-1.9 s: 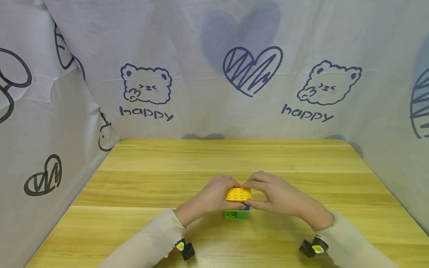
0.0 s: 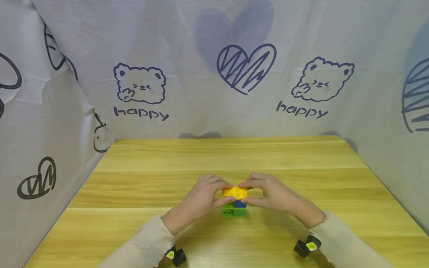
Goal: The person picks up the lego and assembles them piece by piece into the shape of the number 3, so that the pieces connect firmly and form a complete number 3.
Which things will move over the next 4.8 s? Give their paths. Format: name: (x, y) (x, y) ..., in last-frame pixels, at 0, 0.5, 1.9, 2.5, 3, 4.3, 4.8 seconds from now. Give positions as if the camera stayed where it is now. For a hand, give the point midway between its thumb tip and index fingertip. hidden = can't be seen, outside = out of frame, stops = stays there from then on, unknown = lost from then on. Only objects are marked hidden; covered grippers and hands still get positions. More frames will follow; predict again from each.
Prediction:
yellow lego plate: (235, 193) (235, 192) (235, 193) (234, 193) (236, 185) (237, 177) (236, 180)
left hand: (232, 191) (231, 191) (223, 200) (224, 202) (224, 198) (227, 193) (228, 195)
right hand: (237, 192) (236, 192) (238, 199) (237, 199) (240, 189) (241, 184) (241, 185)

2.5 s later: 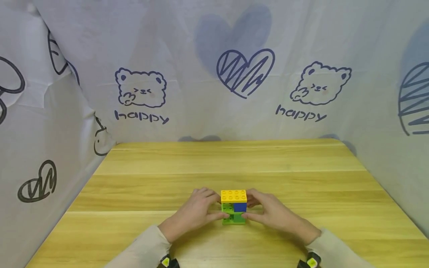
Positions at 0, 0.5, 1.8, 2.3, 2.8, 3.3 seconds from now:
yellow lego plate: (234, 196) (235, 188) (237, 180) (236, 183) (236, 188) (235, 190)
left hand: (224, 205) (224, 201) (227, 196) (228, 198) (229, 200) (229, 203)
right hand: (237, 202) (240, 192) (241, 187) (241, 188) (240, 192) (239, 194)

